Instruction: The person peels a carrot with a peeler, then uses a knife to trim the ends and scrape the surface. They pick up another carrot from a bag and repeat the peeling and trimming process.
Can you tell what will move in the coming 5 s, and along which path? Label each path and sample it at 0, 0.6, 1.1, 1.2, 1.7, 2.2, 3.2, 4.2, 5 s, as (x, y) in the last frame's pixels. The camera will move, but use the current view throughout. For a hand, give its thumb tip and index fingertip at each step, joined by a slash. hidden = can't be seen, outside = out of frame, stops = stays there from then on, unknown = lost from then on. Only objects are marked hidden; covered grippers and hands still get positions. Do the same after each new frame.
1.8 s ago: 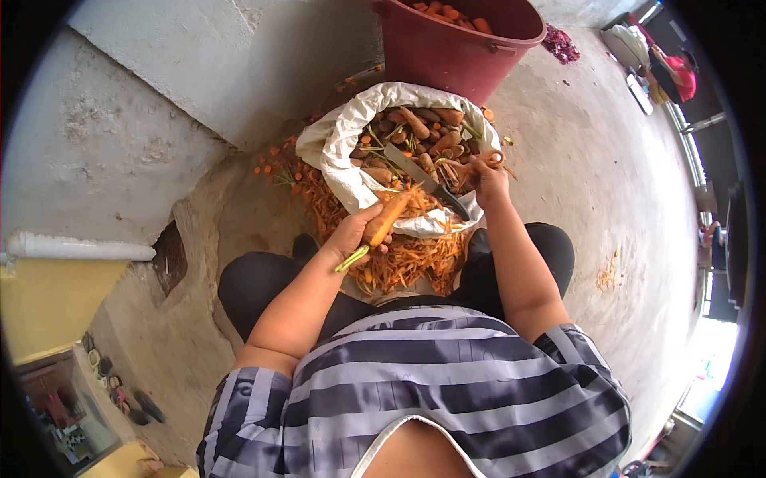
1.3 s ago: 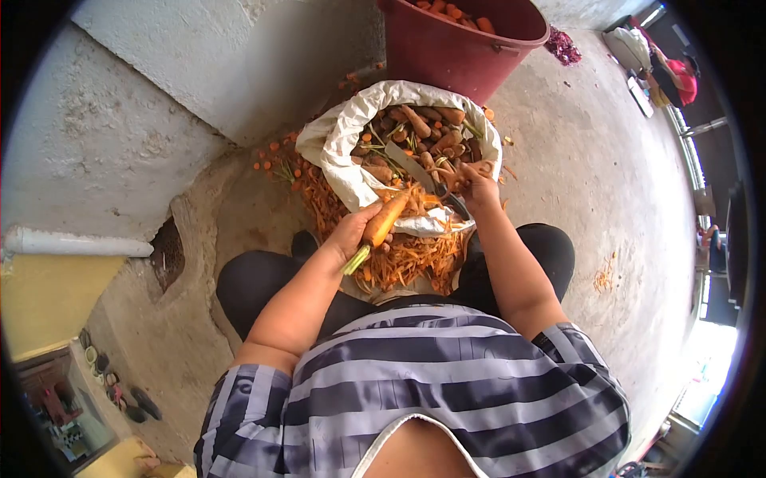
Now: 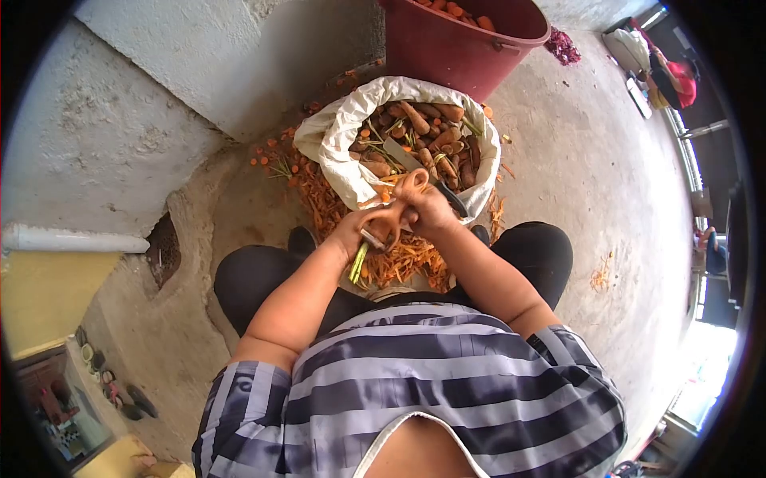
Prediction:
tapered carrot with thick green stem: (378, 229) (383, 229) (382, 231) (386, 226) (386, 225) (385, 226) (385, 226) (379, 220) (376, 205)
orange Y-shaped peeler: (397, 207) (416, 189) (412, 189) (440, 167) (440, 163) (432, 168) (433, 169) (426, 165) (421, 154)
left hand: (381, 201)/(395, 209) (387, 206)/(403, 218) (386, 206)/(401, 217) (386, 208)/(400, 220) (385, 205)/(402, 215) (386, 207)/(404, 214) (384, 206)/(402, 214) (377, 201)/(389, 214) (377, 216)/(375, 197)
right hand: (404, 185)/(406, 184) (417, 172)/(418, 173) (412, 170)/(411, 171) (443, 152)/(447, 155) (442, 151)/(447, 152) (433, 153)/(438, 154) (435, 153)/(439, 155) (426, 149)/(430, 152) (420, 146)/(420, 149)

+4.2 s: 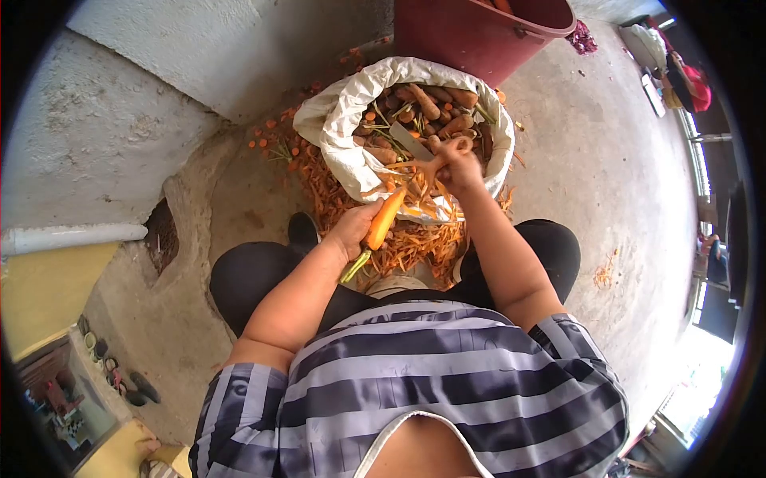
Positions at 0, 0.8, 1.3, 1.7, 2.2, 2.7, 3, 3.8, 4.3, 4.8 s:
tapered carrot with thick green stem: (384, 220) (381, 202) (373, 189) (370, 188) (384, 202) (365, 211) (367, 217) (397, 204) (396, 210) (395, 222)
orange Y-shaped peeler: (438, 160) (432, 147) (403, 130) stops
large knife with black handle: (413, 145) (413, 145) (424, 168) (445, 153) (381, 181) (369, 176) (364, 178) (407, 156) (411, 201) (412, 201)
left hand: (382, 199)/(395, 212) (382, 214)/(380, 192) (382, 197)/(375, 191) (379, 194)/(368, 191) (390, 213)/(378, 200) (365, 178)/(379, 181) (371, 184)/(381, 186) (408, 217)/(391, 196) (397, 221)/(384, 204) (381, 225)/(383, 215)
right hand: (438, 142)/(442, 146) (430, 135)/(430, 138) (433, 185)/(437, 176) (461, 180)/(464, 177) (413, 214)/(419, 209) (385, 224)/(400, 217) (379, 226)/(394, 219) (401, 205)/(414, 173) (405, 196)/(405, 215) (395, 212)/(401, 214)

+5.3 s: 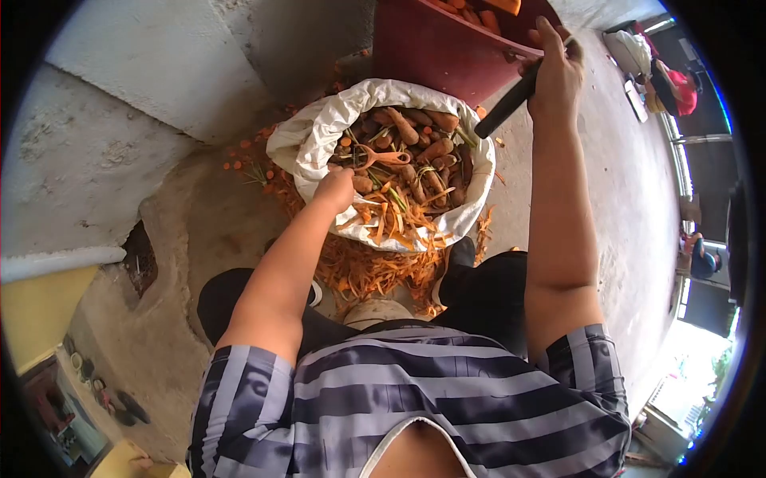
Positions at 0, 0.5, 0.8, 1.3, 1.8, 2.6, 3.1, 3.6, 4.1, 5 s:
stubby carrot with thin green stalks: (360, 184) (344, 170) (348, 154) (335, 170) (386, 269) (400, 281) (376, 306) (367, 287) (373, 298) (376, 293)
orange Y-shaped peeler: (381, 157) (381, 157) (381, 153) (385, 142) (386, 242) (424, 257) (403, 287) (399, 260) (394, 270) (396, 273)
large knife with black handle: (521, 92) (408, 188) (391, 176) stops
left hand: (351, 190)/(351, 174) (355, 180)/(357, 174) (349, 162)/(341, 141) (321, 170)/(311, 162) (377, 294)/(378, 266) (407, 290)/(402, 275) (381, 286)/(397, 287) (366, 265)/(384, 271) (372, 269)/(388, 278) (370, 261)/(389, 273)
right hand: (540, 26)/(544, 31) (418, 200)/(427, 180) (397, 160)/(395, 151) (391, 150)/(394, 139) (416, 237)/(404, 238) (443, 269)/(443, 265) (402, 283)/(413, 279) (406, 238)/(411, 237) (397, 253)/(404, 250) (399, 254)/(406, 251)

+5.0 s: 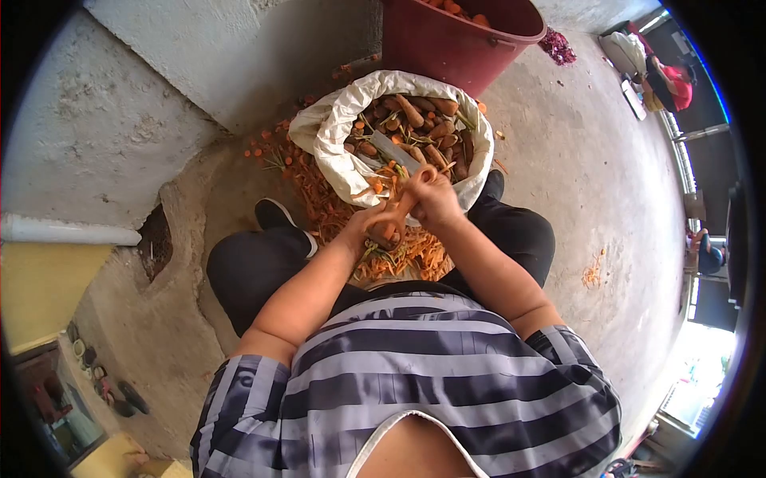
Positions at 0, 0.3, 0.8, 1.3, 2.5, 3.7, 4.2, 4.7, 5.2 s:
stubby carrot with thin green stalks: (387, 229) (387, 223) (400, 216) (387, 221) (392, 219) (392, 214) (387, 215) (389, 218) (393, 213)
orange Y-shaped peeler: (405, 203) (437, 167) (458, 161) (401, 197) (439, 161) (439, 160) (432, 171) (415, 188) (432, 167)
left hand: (382, 197)/(398, 211) (385, 198)/(401, 211) (405, 204)/(406, 196) (384, 191)/(398, 199) (389, 194)/(402, 212) (389, 192)/(404, 199) stops
right hand: (406, 176)/(412, 177) (445, 144)/(448, 148) (465, 142)/(470, 148) (399, 166)/(410, 164) (441, 138)/(446, 138) (445, 134)/(449, 136) (434, 148)/(439, 148) (418, 153)/(420, 148) (434, 144)/(438, 148)

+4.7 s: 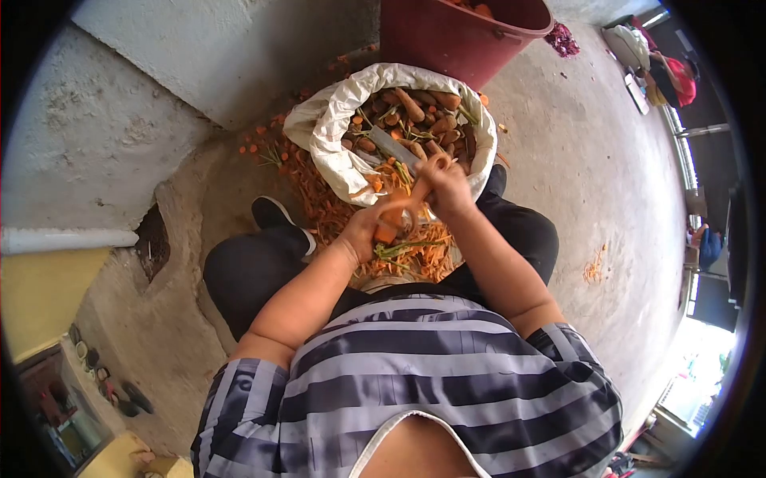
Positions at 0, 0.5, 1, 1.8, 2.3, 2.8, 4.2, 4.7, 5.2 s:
stubby carrot with thin green stalks: (389, 223) (393, 218) (377, 195) (387, 191) (394, 206) (383, 204) (370, 215) (393, 193) (389, 204)
orange Y-shaped peeler: (416, 194) (434, 168) (396, 158) stops
large knife with black handle: (397, 149) (397, 149) (402, 136) (398, 136) (379, 166) (381, 182) (358, 185) (402, 165) (400, 177)
left hand: (384, 198)/(401, 206) (387, 195)/(405, 207) (382, 183)/(384, 182) (394, 200)/(390, 181) (397, 216)/(396, 198) (378, 207)/(379, 193) (368, 181)/(380, 182) (389, 210)/(386, 195) (378, 212)/(380, 201)
right hand: (420, 158)/(423, 152) (437, 145)/(441, 148) (418, 166)/(425, 151) (399, 191)/(415, 167) (395, 212)/(408, 198) (387, 200)/(394, 217) (380, 213)/(400, 204) (395, 207)/(410, 188) (396, 197)/(399, 198)

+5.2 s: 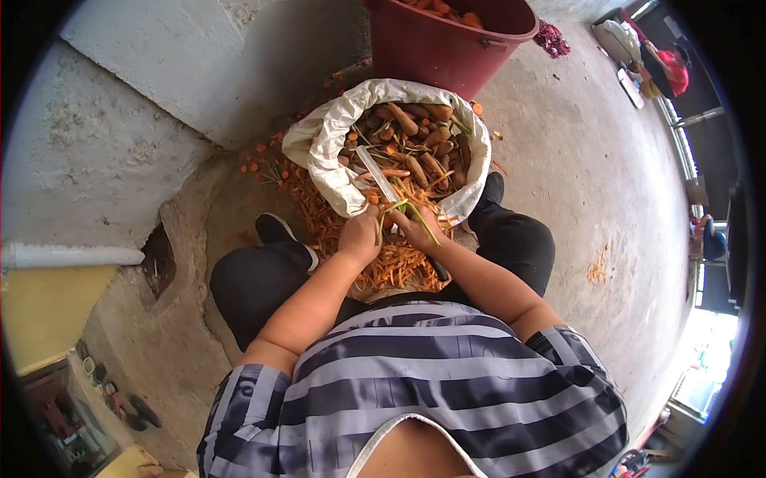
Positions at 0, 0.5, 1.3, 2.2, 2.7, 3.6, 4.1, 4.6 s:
stubby carrot with thin green stalks: (384, 219) (327, 210) hidden hidden hidden hidden hidden hidden
orange Y-shaped peeler: (388, 173) (388, 173) (388, 173) (388, 173) (388, 173) (388, 173) (388, 173) (412, 177)
large knife with black handle: (389, 192) (389, 221) (374, 190) stops
white sack of carrots: (394, 154) (394, 154) (394, 154) (373, 153) (383, 167) stops
left hand: (373, 227)/(375, 216) (325, 219)/(316, 213) (386, 119)/(375, 103) (371, 187)/(374, 175) (371, 210)/(368, 196) (348, 201)/(345, 190) (362, 190)/(362, 192) (385, 166)/(390, 157)
right hand: (390, 212)/(394, 212) (398, 235)/(412, 222) (428, 157)/(447, 145) (420, 123)/(423, 125) (461, 138)/(478, 122) (384, 224)/(384, 214) (398, 216)/(398, 208) (415, 167)/(415, 166)

